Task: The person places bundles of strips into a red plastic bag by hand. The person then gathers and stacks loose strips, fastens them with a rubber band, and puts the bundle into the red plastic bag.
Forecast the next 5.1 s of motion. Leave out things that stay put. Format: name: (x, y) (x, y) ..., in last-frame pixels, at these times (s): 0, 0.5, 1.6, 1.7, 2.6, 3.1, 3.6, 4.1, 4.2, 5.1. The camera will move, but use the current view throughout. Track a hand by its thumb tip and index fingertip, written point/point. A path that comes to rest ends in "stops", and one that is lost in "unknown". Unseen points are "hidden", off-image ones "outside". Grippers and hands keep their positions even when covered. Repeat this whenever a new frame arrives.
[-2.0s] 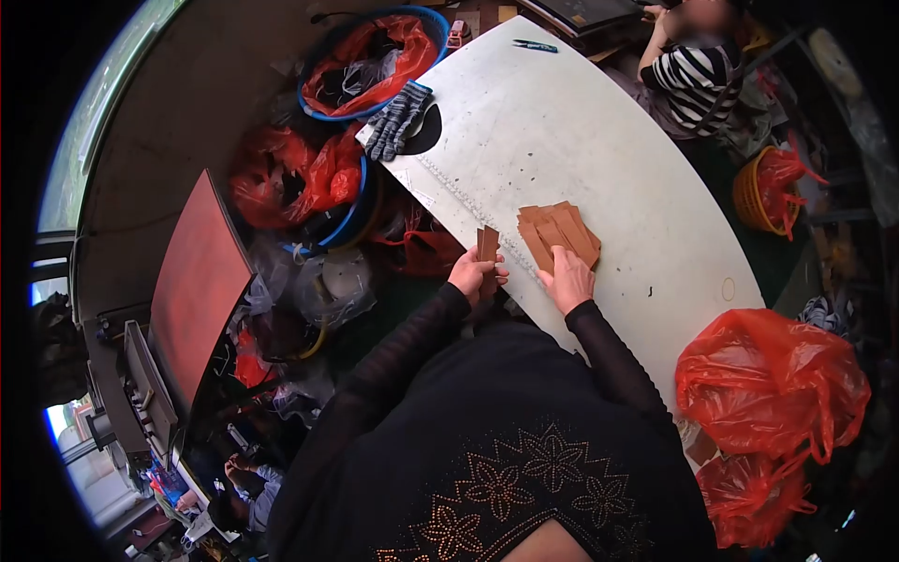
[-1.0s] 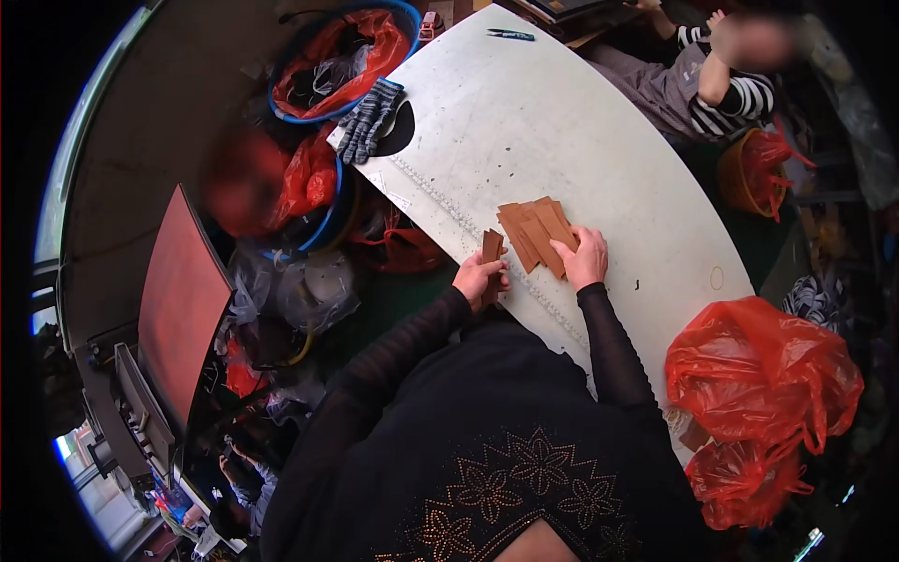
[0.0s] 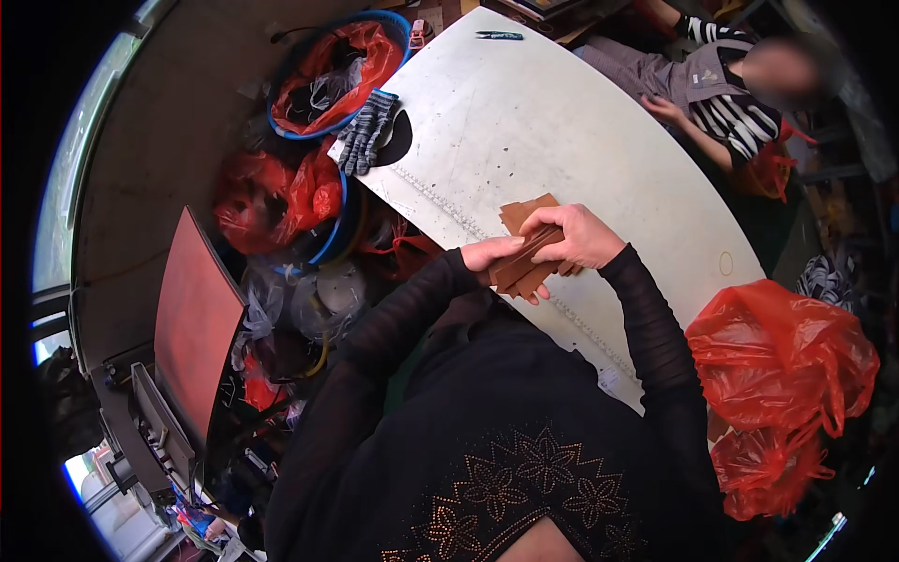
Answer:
stack of brown strips: (523, 261) (517, 253) (478, 212) (476, 206) (452, 180) (444, 168) (443, 168) (421, 166) (421, 168) (434, 184)
left hand: (525, 240)/(544, 254) (527, 256)/(538, 256) (490, 223)/(499, 199) (485, 221)/(500, 202) (451, 177)/(474, 180) (443, 160)/(469, 170) (448, 174)/(465, 171) (396, 144)/(438, 140) (394, 147)/(437, 142) (442, 183)/(462, 174)
right hand: (539, 252)/(533, 236) (548, 241)/(553, 225) (506, 239)/(509, 229) (516, 226)/(517, 217) (491, 172)/(495, 173) (479, 149)/(483, 153) (470, 147)/(473, 151) (497, 147)/(496, 147) (500, 146)/(498, 147) (495, 160)/(491, 149)

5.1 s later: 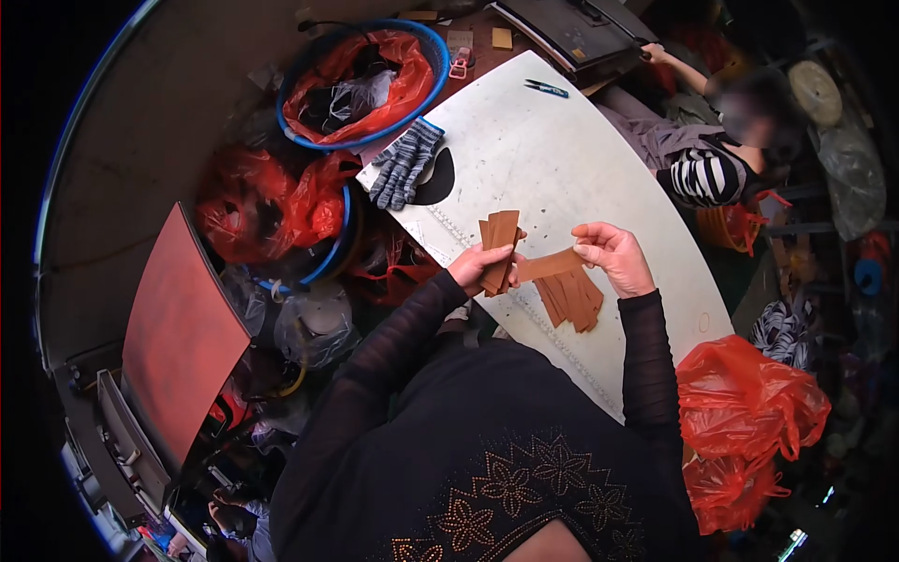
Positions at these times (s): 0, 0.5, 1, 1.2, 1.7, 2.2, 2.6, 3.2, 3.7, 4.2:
stack of brown strips: (499, 249) (507, 270) (507, 278) (499, 278) (495, 275) (492, 270) (497, 269) (610, 303) (522, 265) (531, 275)
left hand: (512, 251)/(525, 242) (523, 283)/(531, 272) (521, 290)/(526, 282) (512, 289)/(518, 283) (507, 285)/(513, 280) (506, 282)/(512, 278) (509, 282)/(514, 275) (615, 325)/(620, 318) (530, 287)/(530, 280) (536, 299)/(536, 291)
right hand: (578, 248)/(574, 235) (587, 296)/(595, 284) (578, 319)/(590, 305) (580, 317)/(589, 304) (599, 300)/(602, 287) (598, 297)/(605, 288) (588, 294)/(597, 283) (589, 300)/(598, 291) (601, 288)/(608, 278) (598, 289)/(603, 279)

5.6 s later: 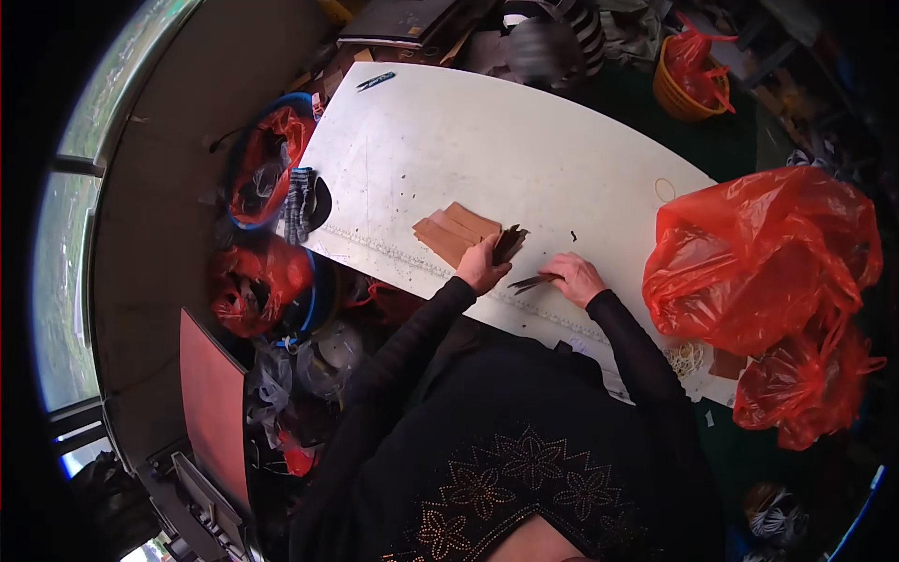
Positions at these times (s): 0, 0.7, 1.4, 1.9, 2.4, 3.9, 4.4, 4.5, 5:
stack of brown strips: (507, 246) (552, 274) (470, 316) (434, 309) (407, 282) (405, 259) (462, 234) (446, 224) (377, 253)
left hand: (502, 265)/(501, 244) (546, 289)/(536, 265) (474, 335)/(459, 311) (438, 326)/(421, 301) (410, 299)/(397, 274) (404, 277)/(402, 253) (451, 227)/(459, 219) (430, 225)/(440, 213) (379, 268)/(375, 248)
right hand: (556, 278)/(548, 270) (561, 284)/(559, 256) (509, 268)/(495, 259) (470, 222)/(473, 215) (480, 237)/(483, 235) (492, 218)/(498, 210) (501, 203)/(509, 197) (482, 215)/(490, 206) (460, 221)/(468, 203)

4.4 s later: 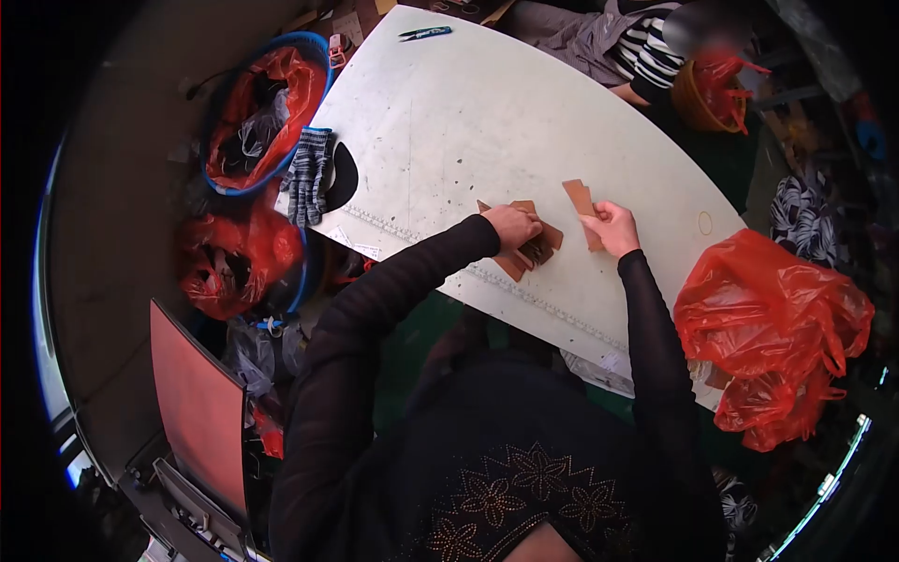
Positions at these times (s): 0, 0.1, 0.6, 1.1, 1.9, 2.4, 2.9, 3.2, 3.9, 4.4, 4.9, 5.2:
stack of brown strips: (534, 247) (532, 241) (428, 255) (416, 251) (536, 216) (562, 243) (587, 267) (585, 268) (579, 262) (589, 263) (588, 256) (589, 255)
pile of loose brown strips: (511, 253) (511, 253) (511, 253) (480, 256) (535, 264) (557, 273) hidden hidden hidden hidden hidden hidden
left hand: (521, 236)/(532, 230) (511, 238)/(526, 226) (433, 276)/(424, 248) (426, 265)/(415, 241) (526, 236)/(524, 205) (553, 250)/(562, 220) (574, 281)/(587, 245) (573, 281)/(582, 241) (569, 245)/(568, 224) (580, 254)/(581, 236) (580, 241)/(569, 218) (585, 238)/(583, 219)
right hand: (578, 220)/(583, 211) (558, 230)/(563, 218) (535, 232)/(542, 211) (498, 269)/(501, 249) (557, 277)/(552, 257) (574, 278)/(570, 261) (587, 279)/(599, 241) (587, 280)/(595, 239) (586, 279)/(588, 239) (588, 279)/(595, 236) stops

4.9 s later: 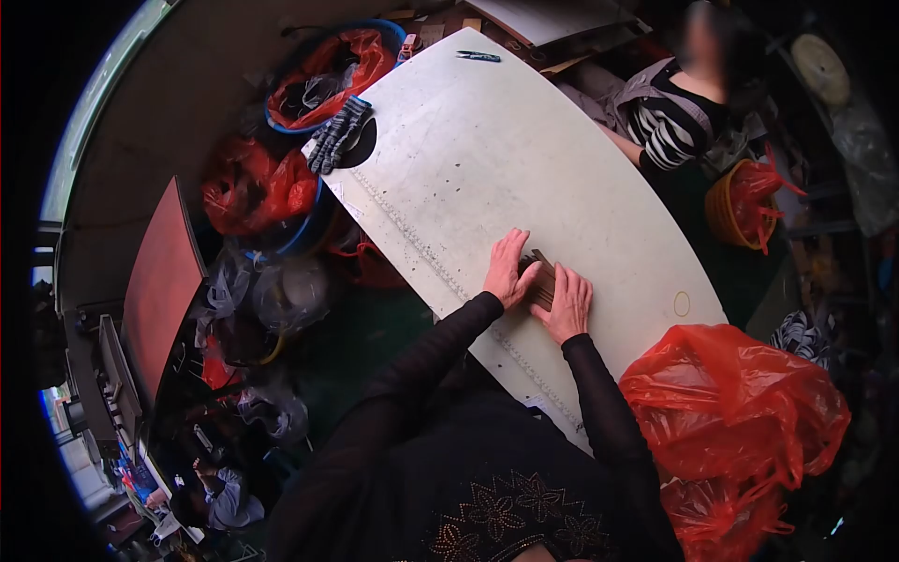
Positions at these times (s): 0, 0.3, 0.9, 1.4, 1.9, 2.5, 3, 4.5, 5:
stack of brown strips: (539, 282) (543, 285) (543, 281) (537, 306) (490, 329) (492, 334) (491, 341) (578, 399) (592, 413)
left hand: (534, 264)/(530, 239) (542, 266)/(546, 248) (545, 269)/(535, 237) (542, 317)/(553, 304) (481, 317)/(527, 329) (492, 315)/(521, 341) (493, 329)/(520, 353) (595, 394)/(583, 398) (609, 413)/(596, 413)
right hand: (536, 303)/(558, 266) (536, 307)/(557, 269) (542, 305)/(563, 270) (526, 323)/(548, 295) (530, 291)/(534, 256) (504, 295)/(503, 283) (547, 296)/(506, 284) (615, 471)/(615, 472) (635, 482)/(635, 479)

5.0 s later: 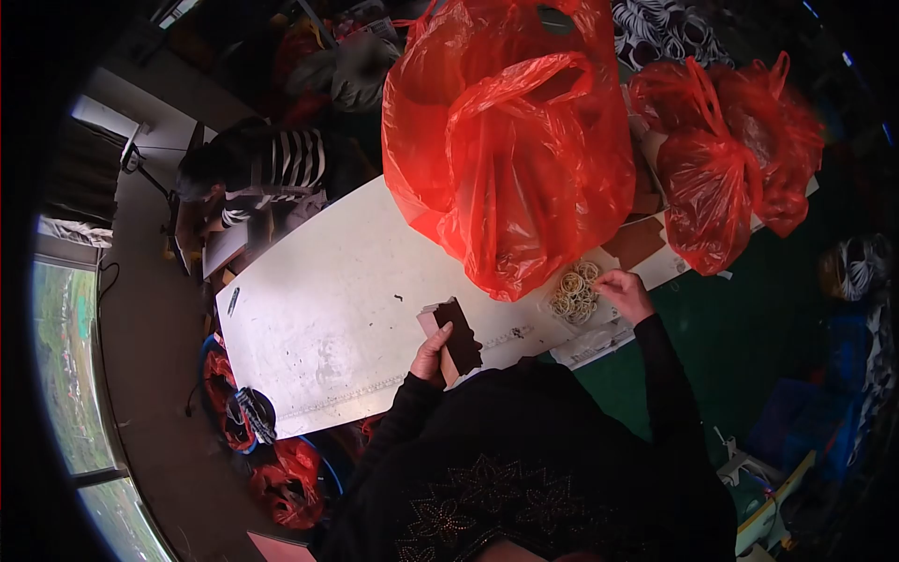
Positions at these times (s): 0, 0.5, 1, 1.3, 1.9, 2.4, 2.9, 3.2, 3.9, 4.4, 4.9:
stack of brown strips: (451, 339) (469, 344) (429, 369) (410, 386) (348, 452) (352, 463) (339, 497) (335, 487) (393, 415) (489, 366) (453, 309)
rubber band: (591, 285) (535, 300) hidden hidden hidden hidden hidden hidden hidden hidden hidden
left hand: (447, 326)/(466, 329) (462, 354)/(485, 326) (446, 375)/(432, 343) (435, 386)/(406, 355) (352, 483)/(341, 436) (369, 475)/(362, 458) (334, 493)/(343, 489) (343, 489)/(342, 483) (400, 422)/(372, 402) (492, 398)/(470, 356) (462, 319)/(435, 311)
right hand: (598, 291)/(598, 289) (538, 279)/(532, 276) (414, 324)/(405, 328) (379, 396)/(378, 366) (320, 430)/(316, 426) (302, 457)/(297, 456) (334, 493)/(327, 490) (359, 483)/(356, 487) (390, 443)/(374, 379) (492, 371)/(484, 344) (570, 382)/(567, 373)

